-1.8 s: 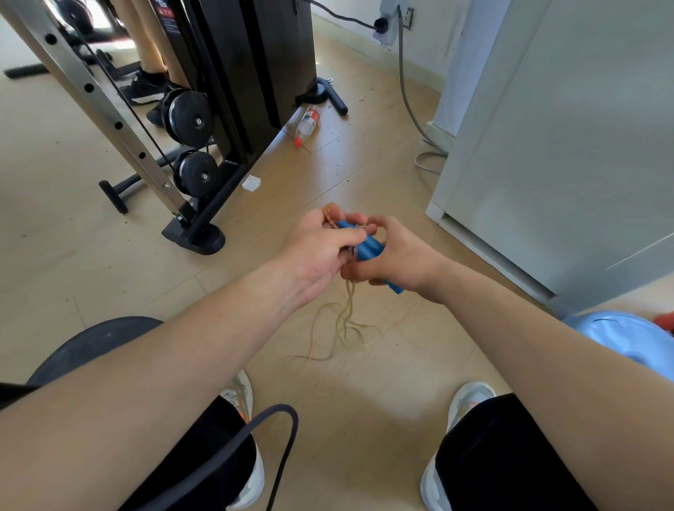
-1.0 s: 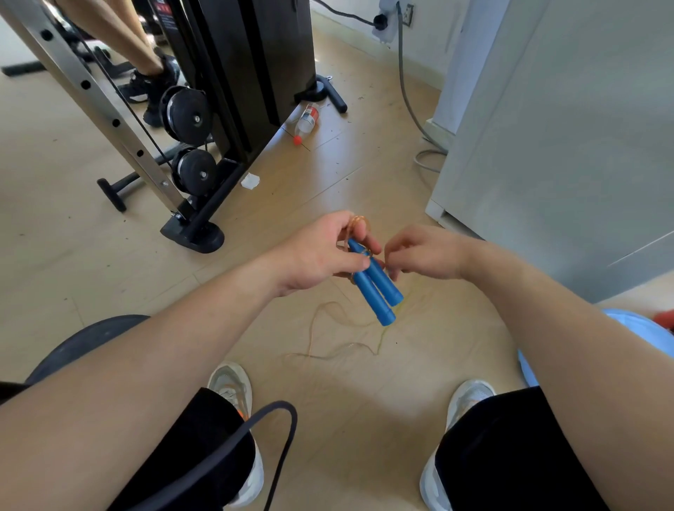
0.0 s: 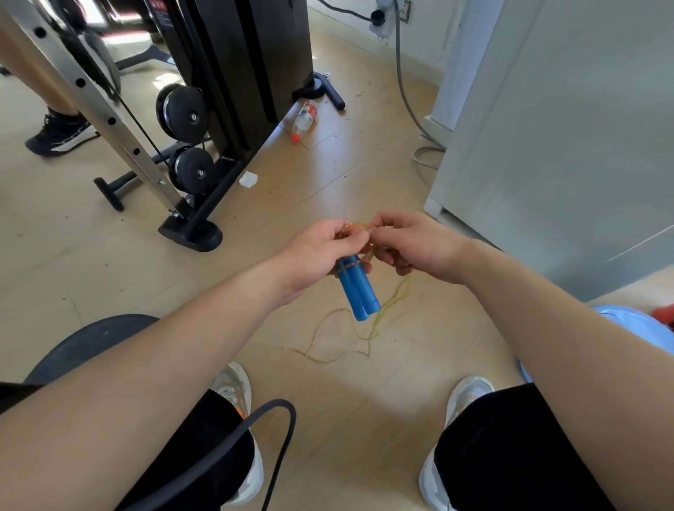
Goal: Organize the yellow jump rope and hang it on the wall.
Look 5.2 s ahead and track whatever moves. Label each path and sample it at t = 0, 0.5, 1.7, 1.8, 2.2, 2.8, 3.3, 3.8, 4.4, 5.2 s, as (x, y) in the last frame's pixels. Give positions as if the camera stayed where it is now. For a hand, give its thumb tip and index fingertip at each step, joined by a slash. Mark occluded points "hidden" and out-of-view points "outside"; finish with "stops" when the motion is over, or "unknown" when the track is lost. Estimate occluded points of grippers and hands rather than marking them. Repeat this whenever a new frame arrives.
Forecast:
yellow jump rope with blue handles: (356, 280) (351, 284) (354, 279) (351, 280) (344, 280) (342, 289) (343, 291) (329, 292) (318, 242) (300, 227)
left hand: (368, 236)/(366, 243) (358, 239)/(360, 247) (351, 240)/(354, 225) (350, 240)/(355, 226) (345, 239)/(353, 223) (342, 246)/(340, 236) (361, 258)/(353, 252) (360, 278)/(355, 260) (339, 233)/(345, 216) (308, 227)/(314, 213)
right hand: (367, 238)/(368, 244) (366, 234)/(370, 244) (370, 245)/(361, 238) (370, 247)/(360, 241) (355, 249)/(347, 233) (362, 252)/(362, 252) (366, 248)/(365, 250) (357, 257)/(369, 267) (349, 222)/(367, 221) (354, 254)/(367, 235)

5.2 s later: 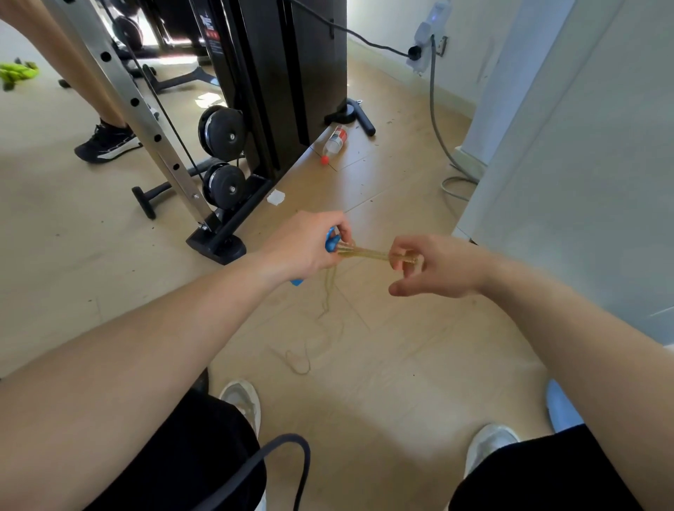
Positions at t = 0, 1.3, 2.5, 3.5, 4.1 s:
yellow jump rope with blue handles: (332, 256) (316, 264) (352, 309) (327, 278) (338, 280)
left hand: (339, 256)/(347, 243) (323, 269)/(333, 251) (373, 309)/(382, 285) (332, 282)/(341, 263) (352, 277)/(362, 254)
right hand: (386, 289)/(400, 270) (443, 252)/(453, 255) (407, 293)/(388, 295) (431, 258)/(429, 258) (412, 287)/(424, 251)

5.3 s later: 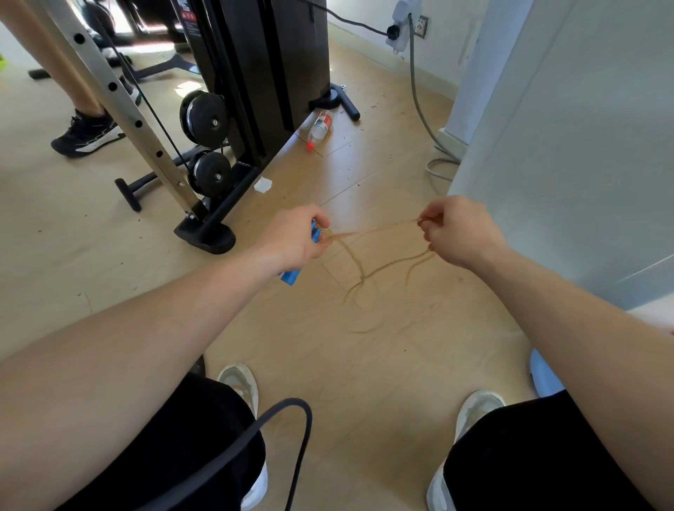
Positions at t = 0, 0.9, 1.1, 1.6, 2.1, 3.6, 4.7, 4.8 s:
yellow jump rope with blue handles: (314, 249) (361, 239) (364, 239) (374, 241) (370, 261) (365, 278) (364, 256) (353, 255)
left hand: (324, 243)/(325, 226) (375, 225)/(369, 199) (378, 222)/(369, 199) (362, 204)/(365, 211) (374, 231)/(361, 236) (358, 260)/(349, 257) (341, 243)/(337, 244) (331, 242)/(326, 242)
right hand: (428, 222)/(417, 223) (348, 257)/(356, 259) (356, 253)/(364, 260) (365, 253)/(371, 258) (365, 274)/(376, 276) (376, 227)/(386, 237) (410, 209)/(415, 220) (393, 222)/(399, 231)

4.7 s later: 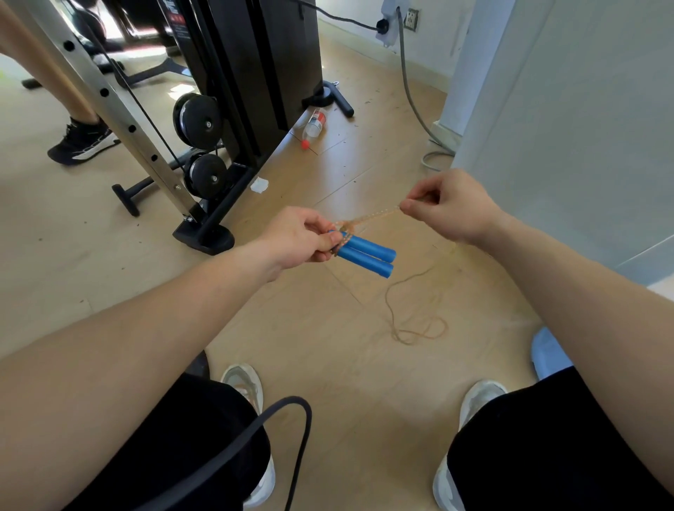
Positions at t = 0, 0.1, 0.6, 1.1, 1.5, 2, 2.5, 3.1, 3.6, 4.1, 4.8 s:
yellow jump rope with blue handles: (359, 251) (348, 250) (357, 271) (379, 274) (374, 214) (358, 241) (381, 245) (361, 241) (374, 216) (360, 234) (383, 227)
left hand: (337, 238)/(332, 239) (326, 238)/(321, 238) (340, 252)/(335, 249) (358, 255)/(355, 251) (339, 209)/(335, 207) (340, 226)/(335, 226) (353, 228)/(349, 224) (339, 225)/(336, 225) (342, 202)/(337, 201) (346, 221)/(341, 220) (351, 215)/(348, 213)
right hand: (403, 202)/(408, 213) (386, 216)/(393, 224) (372, 222)/(379, 234) (405, 209)/(412, 219) (387, 235)/(387, 250) (357, 240)/(367, 259) (386, 233)/(402, 245) (366, 229)/(366, 254) (394, 235)/(395, 256) (360, 237)/(370, 259) (387, 231)/(398, 243)

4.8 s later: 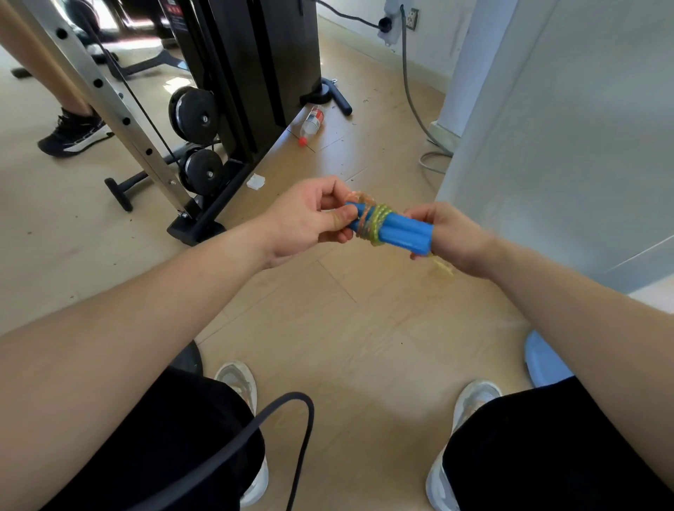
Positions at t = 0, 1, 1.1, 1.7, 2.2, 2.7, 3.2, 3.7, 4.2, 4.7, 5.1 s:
yellow jump rope with blue handles: (383, 227) (380, 247) (377, 235) (366, 229) (388, 249) (356, 195) (369, 244) (373, 260) (369, 273) (359, 264) (354, 242)
left hand: (351, 214)/(348, 212) (352, 228)/(351, 225) (347, 220)/(345, 218) (339, 214)/(334, 214) (360, 231)/(359, 227) (321, 192)/(320, 194) (346, 221)/(343, 220) (353, 241)/(350, 236) (383, 268)/(370, 253) (378, 262)/(379, 244) (364, 237)/(370, 220)
right hand: (386, 230)/(398, 243) (393, 231)/(405, 245) (385, 233)/(403, 254) (373, 246)/(379, 264) (400, 227)/(411, 235) (372, 244)/(363, 255) (384, 227)/(391, 229) (376, 238)/(392, 252) (369, 247)/(385, 264) (375, 238)/(397, 253) (391, 249)/(382, 259)

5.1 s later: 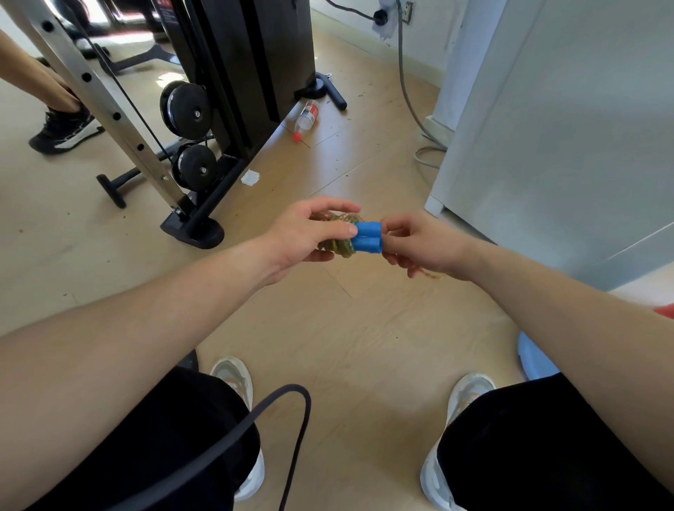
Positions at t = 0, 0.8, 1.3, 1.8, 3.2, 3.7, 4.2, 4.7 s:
yellow jump rope with blue handles: (345, 236) (351, 258) (349, 247) (340, 255) (358, 232) (350, 230) (349, 237) (352, 236)
left hand: (356, 231)/(361, 214) (363, 247)/(361, 249) (349, 229)/(344, 251) (346, 232)/(338, 243) (361, 234)/(354, 213) (347, 204)/(335, 206) (347, 213)/(339, 209) (349, 214)/(337, 207)
right hand: (383, 243)/(374, 253) (361, 261)/(378, 266) (364, 237)/(366, 246) (362, 253)/(365, 268) (372, 191)/(363, 215) (358, 186)/(341, 218) (351, 202)/(352, 201) (348, 204)/(356, 214)

